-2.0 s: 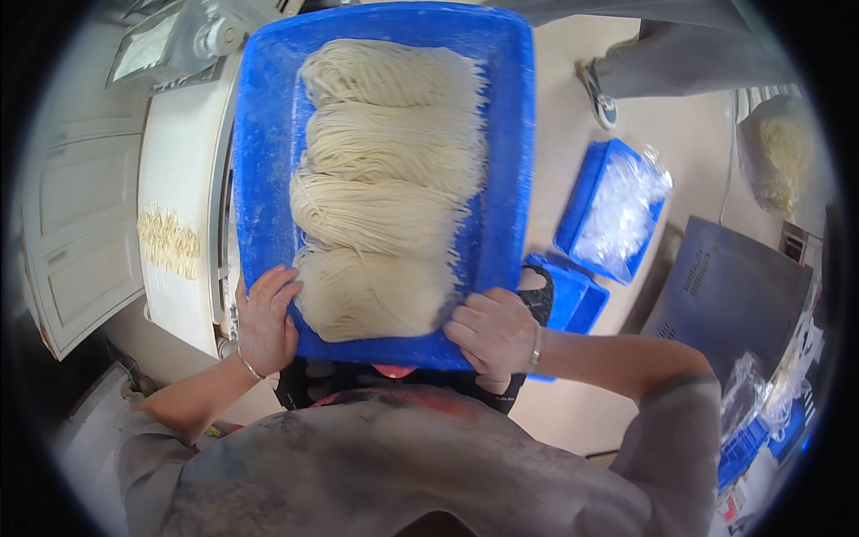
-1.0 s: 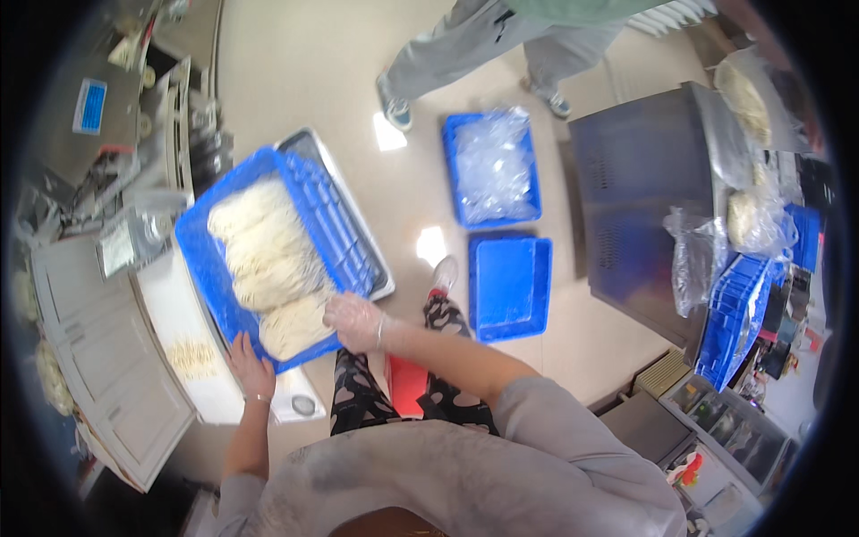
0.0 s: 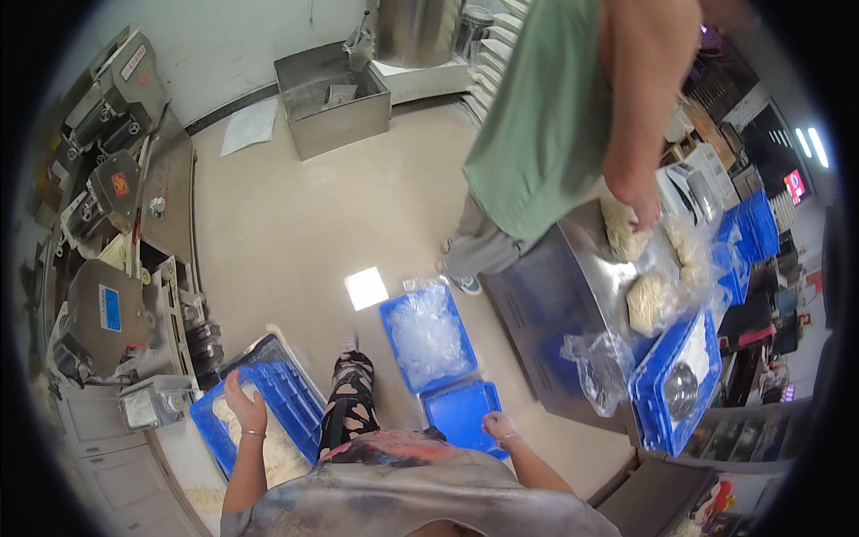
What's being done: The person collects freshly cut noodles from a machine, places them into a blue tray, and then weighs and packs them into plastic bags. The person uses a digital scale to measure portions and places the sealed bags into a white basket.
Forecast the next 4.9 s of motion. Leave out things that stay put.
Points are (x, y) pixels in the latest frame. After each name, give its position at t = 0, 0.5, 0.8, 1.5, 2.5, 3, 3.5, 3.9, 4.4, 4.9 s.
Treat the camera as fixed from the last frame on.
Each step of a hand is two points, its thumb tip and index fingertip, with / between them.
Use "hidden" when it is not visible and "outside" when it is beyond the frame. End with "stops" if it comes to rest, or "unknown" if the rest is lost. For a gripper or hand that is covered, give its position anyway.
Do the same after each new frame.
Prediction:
left hand: (255, 394)/(236, 371) (270, 190)/(266, 168) (283, 158)/(282, 150) (354, 106)/(350, 107) (581, 98)/(579, 101) (612, 106)/(609, 107) (590, 97)/(588, 97) (628, 104)/(622, 106) (628, 99)/(624, 99) (638, 97)/(634, 98)
right hand: (488, 420)/(484, 420) (442, 321)/(437, 323) (420, 232)/(416, 235) (492, 151)/(491, 153) (596, 178)/(593, 178) (616, 173)/(614, 173) (658, 171)/(657, 170) (643, 165)/(642, 166) (662, 166)/(662, 166) (652, 177)/(652, 182)

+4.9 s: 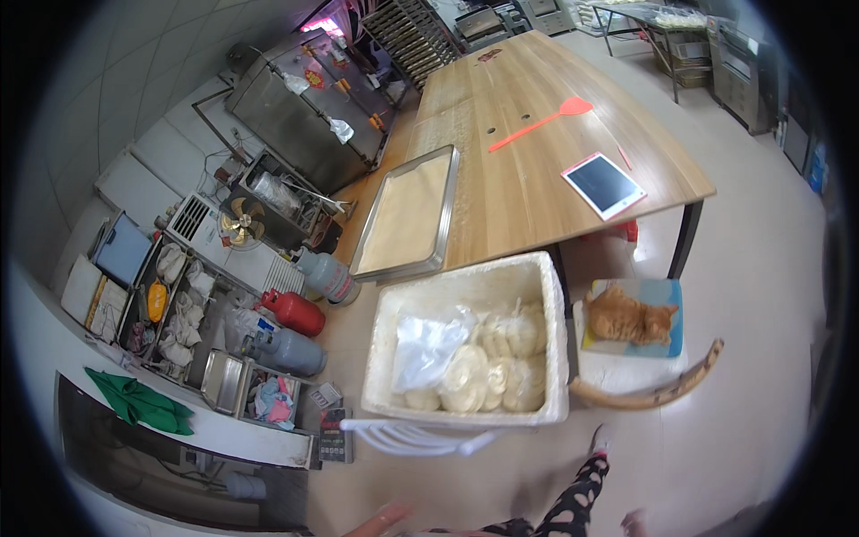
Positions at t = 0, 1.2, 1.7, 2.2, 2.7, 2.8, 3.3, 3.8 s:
left hand: (412, 508)/(413, 510) (439, 497)/(441, 494) (411, 493)/(411, 493) (475, 465)/(476, 466) (514, 498)/(513, 497) (513, 497)/(511, 496) outside unknown
right hand: (615, 522)/(626, 518) (623, 464)/(620, 470) (583, 522)/(582, 526) (545, 533)/(548, 522) outside outside outside unknown

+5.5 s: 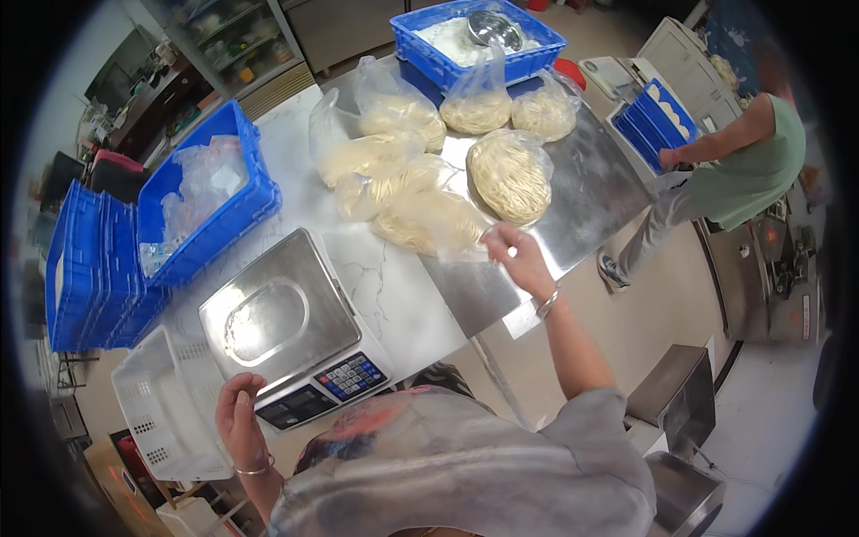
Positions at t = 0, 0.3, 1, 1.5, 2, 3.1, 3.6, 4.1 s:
large round bag of noodles: (510, 176) (510, 176) (510, 177) (530, 164) (458, 270) (226, 368) (229, 374) (223, 381)
left hand: (243, 395)/(247, 379) (248, 405)/(253, 389) (260, 416)/(263, 401) (277, 397)/(283, 383) (243, 433)/(245, 420) (183, 378)/(157, 356) (167, 357)/(188, 357) (163, 380)/(156, 345)
right hand: (488, 238)/(487, 245) (532, 171)/(536, 159) (532, 142)/(531, 131) (575, 115)/(571, 113) (418, 65)/(447, 68) (302, 365)/(292, 361) (230, 389)/(218, 391) (229, 342)/(222, 341)

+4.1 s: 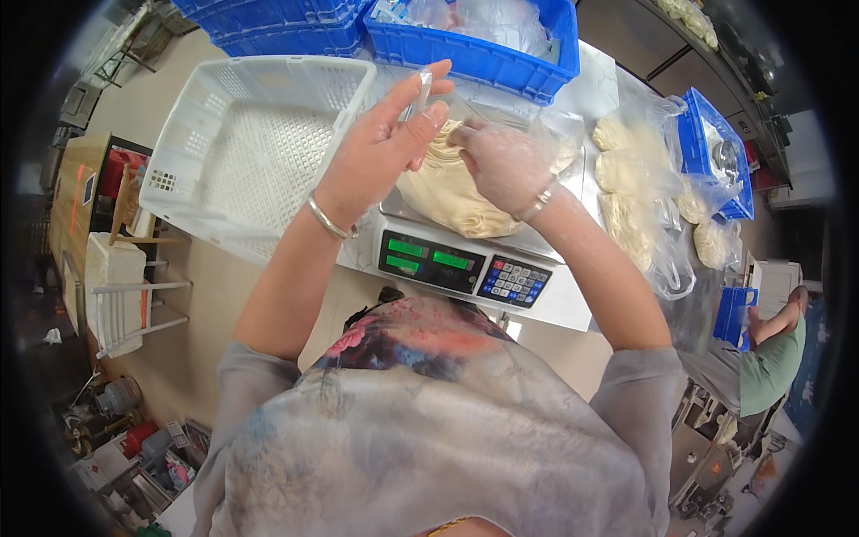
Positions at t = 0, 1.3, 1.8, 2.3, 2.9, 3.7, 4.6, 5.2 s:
large round bag of noodles: (460, 181) (474, 175) (470, 178) (470, 178) (470, 178) (484, 186) (475, 175) (466, 180)
handful of loose noodles: (456, 136) (581, 80) (700, 196) (737, 257) (593, 284) stops
looped noodle strand: hidden hidden hidden (553, 167) (553, 167) (551, 160) (512, 107) hidden
single noodle strand: hidden hidden (453, 270) (453, 270) (474, 254) hidden (475, 305) hidden
left hand: (433, 106)/(444, 70) (431, 118)/(442, 94) (407, 129)/(423, 102) (363, 191)/(374, 176) (484, 282)/(488, 269) (490, 123)/(503, 103) (427, 166)/(405, 138) (427, 106)/(437, 93)
right hand: (476, 154)/(461, 144) (645, 33)/(652, 8) unknown

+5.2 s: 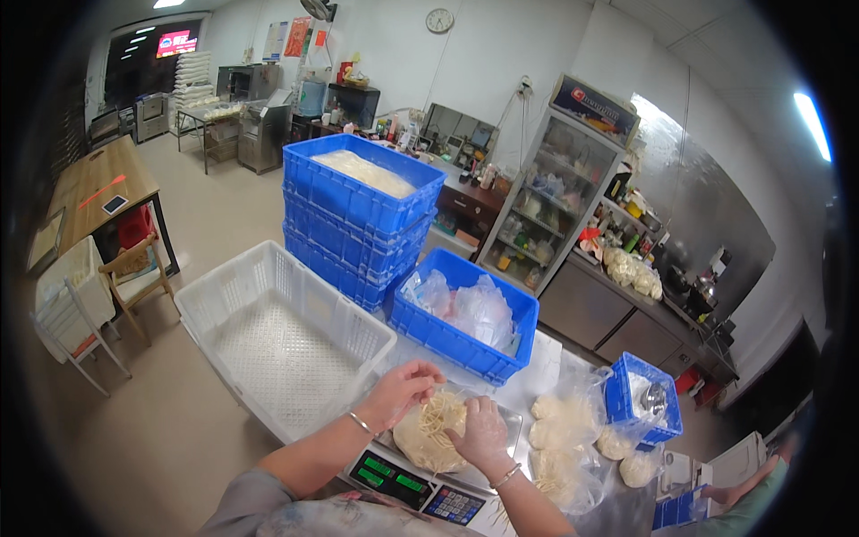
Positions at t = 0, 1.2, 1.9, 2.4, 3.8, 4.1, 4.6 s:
large round bag of noodles: (436, 430) (443, 425) (446, 434) (453, 430) (459, 426) (441, 431) (453, 432)
single noodle strand: hidden (453, 466) (466, 421) (463, 408) hidden hidden hidden
left hand: (431, 381)/(439, 374) (446, 463)/(445, 466) (469, 418)/(465, 421) (434, 423)/(439, 414) (488, 386)/(495, 393) (415, 404)/(415, 410) (450, 403)/(462, 410)
right hand: (454, 427)/(463, 412) (490, 462)/(489, 450) (495, 461)/(499, 452) (515, 444)/(508, 453) (496, 397)/(482, 409) (479, 415)/(483, 426) (486, 420)/(471, 429)

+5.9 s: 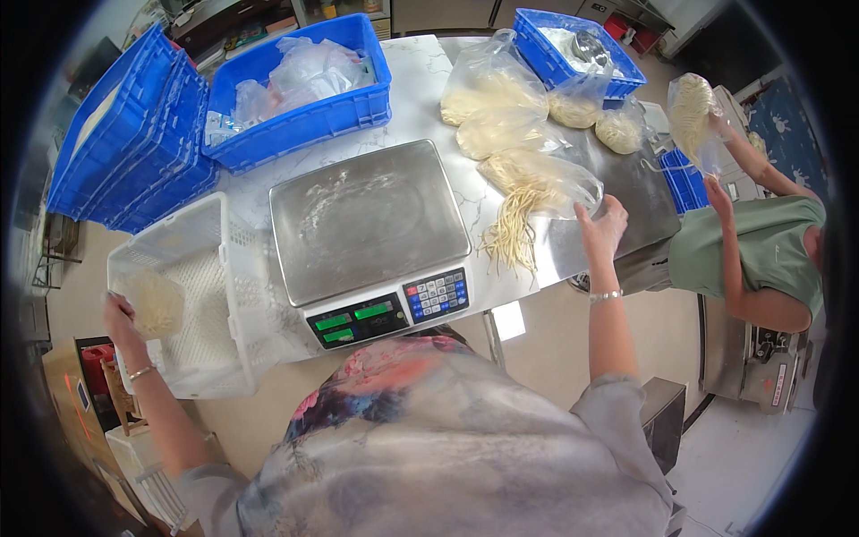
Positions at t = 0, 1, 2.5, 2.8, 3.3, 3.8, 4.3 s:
large round bag of noodles: (152, 305) (172, 311) stops
oblong bag of noodles: (537, 181) (357, 192) (349, 223) (346, 216) (349, 224) (322, 236) (338, 224)
handful of loose noodles: (513, 226) (513, 226) (506, 219) (511, 206) (562, 123) (435, 168) (327, 219)
left hand: (113, 290)/(123, 297) (270, 266)/(271, 242) (381, 217)/(371, 212) (390, 214)/(377, 186) (327, 189)/(343, 186) (249, 205)/(275, 171) (254, 205)/(276, 177)
right hand: (587, 206)/(611, 198) (440, 62)/(420, 70) (522, 190)/(519, 181) (541, 185)/(535, 174) (610, 79)/(593, 64) unknown

